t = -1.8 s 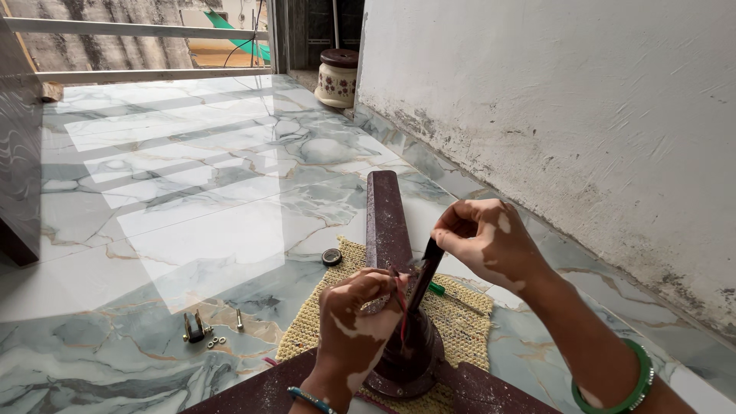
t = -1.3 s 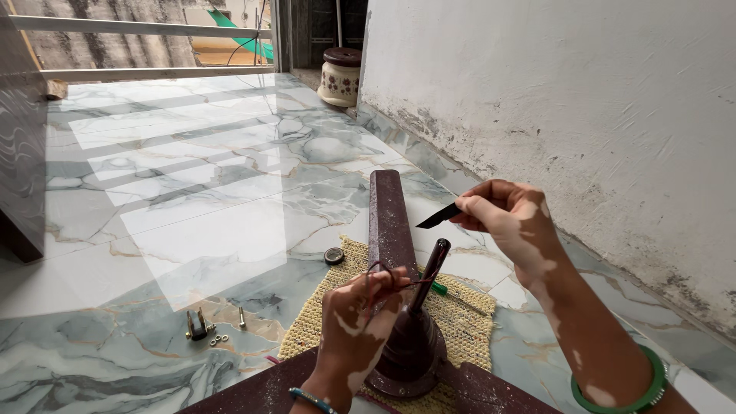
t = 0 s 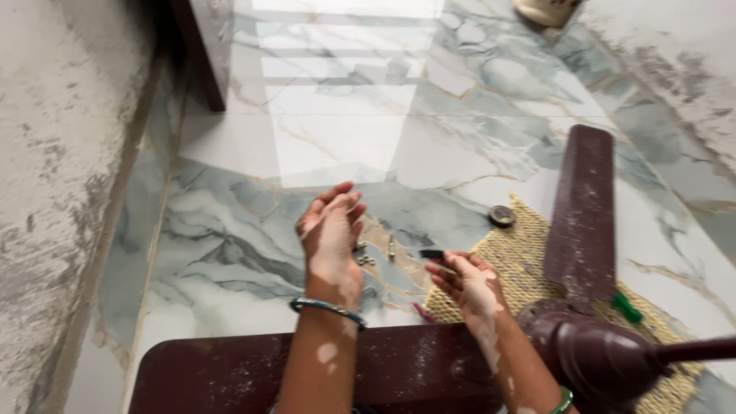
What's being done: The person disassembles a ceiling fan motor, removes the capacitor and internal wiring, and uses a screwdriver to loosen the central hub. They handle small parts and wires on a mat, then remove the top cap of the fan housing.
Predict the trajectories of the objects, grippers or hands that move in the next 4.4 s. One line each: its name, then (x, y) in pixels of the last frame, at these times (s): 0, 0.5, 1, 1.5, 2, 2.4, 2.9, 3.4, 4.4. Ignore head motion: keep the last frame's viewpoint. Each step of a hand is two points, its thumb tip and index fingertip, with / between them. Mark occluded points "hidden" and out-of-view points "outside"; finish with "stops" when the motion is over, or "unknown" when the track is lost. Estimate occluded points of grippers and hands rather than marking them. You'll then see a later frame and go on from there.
strip of black tape: (432, 254) (415, 248) (411, 251) (413, 252) (404, 258) stops
left hand: (353, 195)/(350, 185) (357, 190)/(360, 184) (364, 195)/(366, 188) (370, 197)/(372, 191) (384, 207)/(387, 203) (471, 270)/(466, 272) (542, 336)/(532, 329) (558, 339)/(543, 326) (539, 322)/(543, 328)
right hand: (451, 254)/(448, 255) (424, 244)/(425, 249) (415, 250)/(414, 253) (422, 239)/(417, 238) (482, 280)/(466, 269) (575, 354)/(561, 340) (613, 406)/(658, 390) (564, 380)/(647, 341) (632, 364)/(645, 344)

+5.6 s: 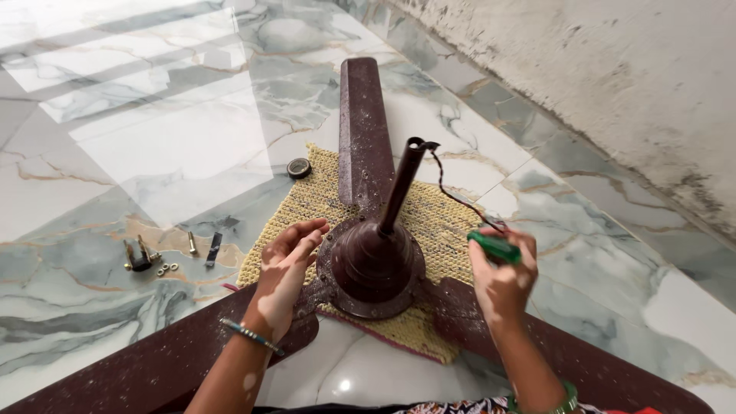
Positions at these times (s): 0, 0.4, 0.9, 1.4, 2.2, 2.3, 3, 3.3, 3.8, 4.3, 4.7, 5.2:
green-handled screwdriver: (492, 244) (481, 293) (456, 340) (460, 325) (446, 312) stops
left hand: (315, 234)/(325, 223) (367, 258)/(378, 249) (389, 247)/(410, 246) (374, 253)/(391, 251) (376, 243)/(391, 250) (376, 242)/(393, 251) (392, 258)/(378, 219) stops
right hand: (474, 242)/(488, 233) (505, 305)/(502, 292) (488, 362)/(465, 365) (481, 346)/(468, 341) (461, 333)/(457, 324) (460, 332)/(455, 324) (458, 325)/(448, 324) (453, 328)/(448, 314) (450, 334)/(454, 312) (453, 334)/(460, 311) (463, 328)/(458, 314) (458, 326)/(452, 315)

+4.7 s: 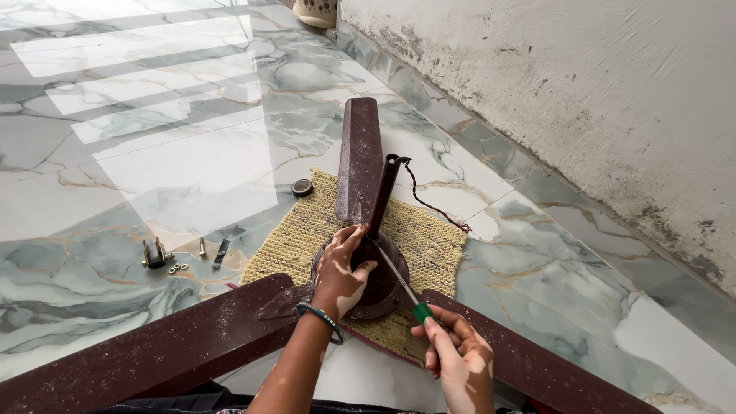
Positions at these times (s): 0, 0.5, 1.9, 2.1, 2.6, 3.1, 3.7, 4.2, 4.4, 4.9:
green-handled screwdriver: (419, 306) (414, 305) (409, 309) (409, 309) (407, 308) (409, 306) (413, 306) (407, 311) stops
right hand: (430, 322)/(427, 312) (426, 321)/(423, 313) (425, 323)/(415, 317) (424, 326)/(415, 318) (418, 322)/(409, 316) (413, 324)/(420, 303) (416, 322)/(425, 303) (417, 327)/(413, 318) (416, 327)/(413, 317) (406, 324)/(407, 312)

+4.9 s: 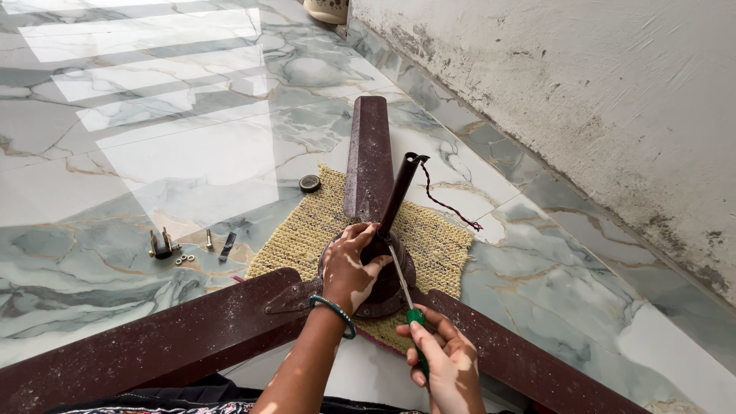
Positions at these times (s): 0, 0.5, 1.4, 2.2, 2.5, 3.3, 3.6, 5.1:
left hand: (389, 260)/(378, 228) (388, 260)/(380, 229) (388, 260)/(379, 229) (388, 260)/(380, 228) (389, 262)/(381, 231) (394, 274)/(375, 220) (394, 275)/(377, 221) (363, 247)/(386, 248)
right hand: (416, 324)/(416, 311) (417, 325)/(419, 309) (418, 323)/(415, 310) (418, 328)/(427, 301) (437, 322)/(414, 312) (425, 318)/(423, 300) (418, 326)/(424, 298) (427, 323)/(417, 307)

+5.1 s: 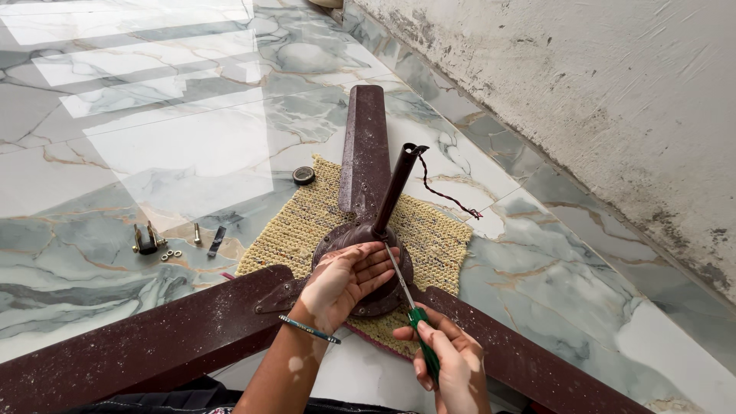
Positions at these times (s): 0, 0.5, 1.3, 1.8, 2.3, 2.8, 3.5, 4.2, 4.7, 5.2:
green-handled screwdriver: (414, 309) (413, 308) (412, 306) (417, 303) (427, 298) (426, 298) (405, 310) (396, 309) (391, 311) (390, 312)
left hand: (359, 245)/(382, 246) (366, 243)/(382, 243) (379, 237)/(388, 240) (362, 237)/(382, 241) (380, 246)/(391, 239) (375, 243)/(385, 241) (360, 243)/(374, 244) (353, 236)/(376, 243) (377, 247)/(377, 241) (379, 249)/(376, 242)
right hand: (424, 324)/(414, 307) (420, 324)/(414, 303) (413, 330)/(423, 296) (442, 330)/(428, 316) (436, 330)/(444, 303) (436, 335)/(444, 311) (416, 337)/(418, 313) (408, 336)/(406, 322) (390, 341)/(406, 311) (393, 339)/(400, 320)

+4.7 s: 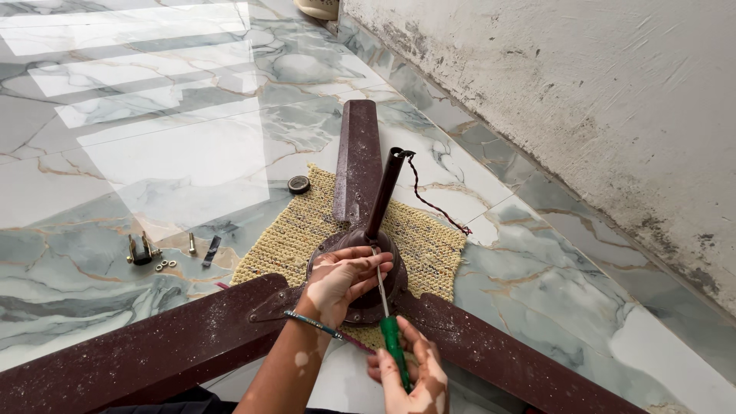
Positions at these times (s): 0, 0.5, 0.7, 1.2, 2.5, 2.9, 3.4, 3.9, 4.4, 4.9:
green-handled screwdriver: (388, 319) (387, 319) (386, 318) (387, 318) (386, 317) (393, 316) (390, 319) (381, 318) (401, 305) (408, 312)
right hand: (387, 349)/(402, 318) (389, 347)/(397, 327) (390, 344)/(392, 331) (391, 349)/(392, 334) (385, 353)/(397, 328) (392, 361)/(407, 314) (401, 365)/(410, 336) (398, 377)/(378, 359) (430, 363)/(395, 341) (444, 360)/(415, 350)

